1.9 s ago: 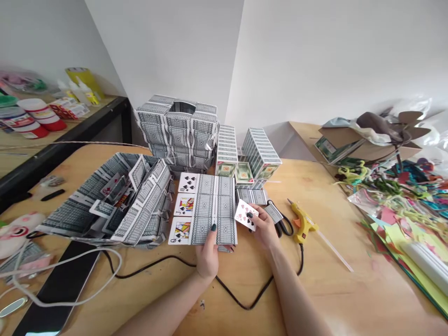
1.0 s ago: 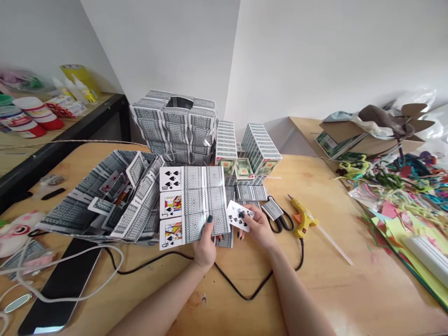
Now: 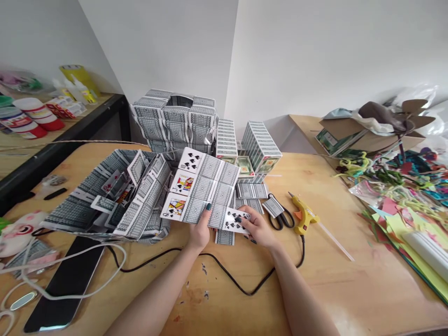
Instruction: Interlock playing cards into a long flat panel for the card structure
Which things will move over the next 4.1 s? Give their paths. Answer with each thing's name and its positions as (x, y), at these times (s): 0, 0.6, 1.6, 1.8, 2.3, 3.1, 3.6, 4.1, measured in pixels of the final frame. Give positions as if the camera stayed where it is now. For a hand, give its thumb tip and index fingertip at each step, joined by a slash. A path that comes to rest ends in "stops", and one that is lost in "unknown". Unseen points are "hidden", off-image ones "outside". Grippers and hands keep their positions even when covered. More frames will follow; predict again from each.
interlocked playing card panel: (201, 189) (199, 191) (200, 194) (199, 195) (194, 202) (196, 202) stops
left hand: (209, 208)/(210, 200) (208, 210)/(212, 205) (205, 212)/(209, 211) (191, 213)/(188, 202) (189, 218)/(182, 206) (192, 221)/(184, 208) (189, 220)/(180, 207) (192, 219)/(184, 208)
right hand: (239, 219)/(238, 219) (241, 213)/(241, 217) (238, 218)/(243, 213) (237, 220)/(245, 219) (233, 221)/(236, 219) (231, 222)/(235, 223) (232, 224)/(228, 221) (231, 226)/(227, 227)

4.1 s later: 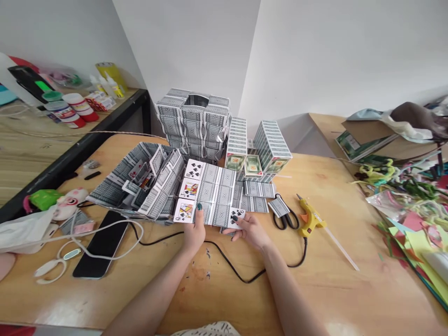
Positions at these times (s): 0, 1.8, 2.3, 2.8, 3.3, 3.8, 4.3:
interlocked playing card panel: (206, 194) (214, 202) (214, 201) (214, 201) (217, 199) (214, 211) (220, 212)
nine of spades card: (236, 218) (238, 233) (236, 229) (237, 228) (244, 225) (240, 233) (238, 234)
left hand: (200, 209)/(193, 198) (197, 208)/(198, 198) (198, 206)/(198, 197) (198, 206)/(197, 196) (209, 209)/(210, 203) (209, 218)/(211, 219) (218, 234)/(220, 242)
right hand: (235, 219)/(231, 220) (224, 194)/(221, 192) (224, 191)/(222, 191) (222, 184)/(222, 189) (253, 208)/(262, 192) (257, 205)/(259, 203) (271, 203)/(268, 193)

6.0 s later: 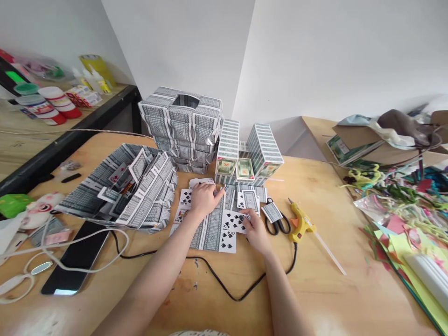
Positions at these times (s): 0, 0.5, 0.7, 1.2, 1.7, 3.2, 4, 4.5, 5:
right hand: (243, 219)/(240, 216) (242, 216)/(241, 212) (242, 216)/(241, 220) (236, 216)/(239, 224) (238, 218)/(240, 222) (237, 214)/(238, 223) (255, 212)/(257, 205) (250, 210)/(255, 214) (248, 212)/(249, 215)

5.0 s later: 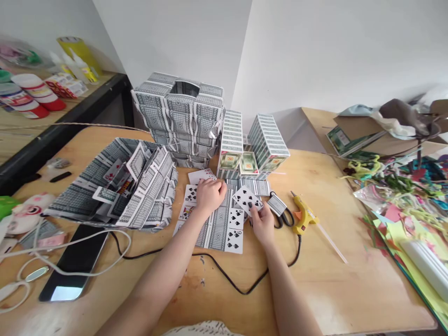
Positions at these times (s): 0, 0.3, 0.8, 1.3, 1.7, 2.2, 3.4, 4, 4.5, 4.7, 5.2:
seven of spades card: (246, 200) (244, 203) (249, 200) (246, 200) (246, 203) (245, 205) (242, 202) (240, 202) stops
right hand: (252, 206)/(253, 209) (251, 207)/(251, 211) (256, 205)/(257, 208) (254, 205)/(253, 210) (254, 206)/(252, 212) (252, 206)/(254, 213) (251, 200)/(258, 210) (246, 200)/(255, 211) (243, 200)/(252, 210) (242, 199)/(251, 210) (239, 198)/(247, 209)

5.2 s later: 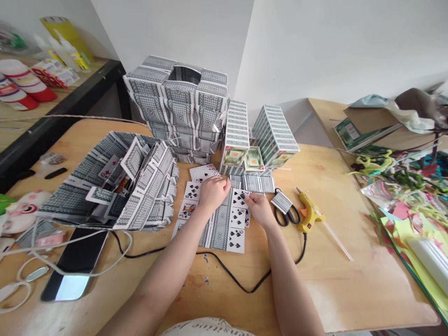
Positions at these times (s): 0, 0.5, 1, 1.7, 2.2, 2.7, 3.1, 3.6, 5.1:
interlocked playing card panel: (213, 219) (213, 219) (214, 219) (224, 210) (213, 215) (215, 216) (211, 215) stops
nine of spades card: (236, 240) (236, 240) (236, 240) (228, 241) (197, 245) (198, 250) stops
eight of spades card: (237, 217) (237, 217) (237, 217) (242, 222) (218, 238) (216, 243) stops
seven of spades card: (240, 199) (239, 199) (241, 199) (256, 206) (240, 234) (237, 237) stops
six of spades card: (247, 218) (247, 218) (247, 218) (247, 218) (247, 218) (248, 211) (261, 198) (250, 188) hidden
left hand: (228, 180)/(225, 191) (229, 181)/(225, 192) (229, 181)/(226, 192) (202, 190)/(202, 189) (191, 222)/(183, 213) (218, 207)/(220, 201) (226, 186)/(226, 181) (227, 187)/(225, 189) (227, 186)/(225, 191)
right hand: (243, 196)/(251, 206) (241, 196)/(251, 207) (243, 196)/(250, 207) (258, 203)/(261, 212) (237, 235)/(241, 242) (245, 217)/(246, 198) (262, 193)/(265, 197) (252, 189)/(256, 193) unknown

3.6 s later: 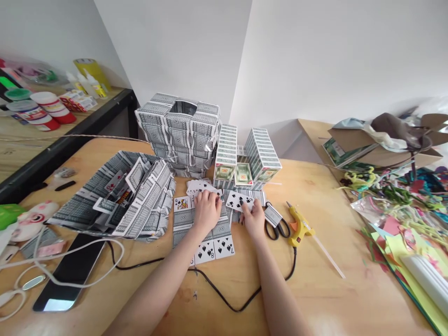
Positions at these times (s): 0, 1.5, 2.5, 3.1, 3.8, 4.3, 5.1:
six of spades card: (239, 202) hidden (232, 207) (231, 207) (237, 211) stops
left hand: (220, 201)/(218, 202) (220, 200)/(218, 204) (218, 200)/(219, 203) (219, 200)/(220, 203) (210, 209)/(204, 193) (219, 216)/(209, 194) unknown

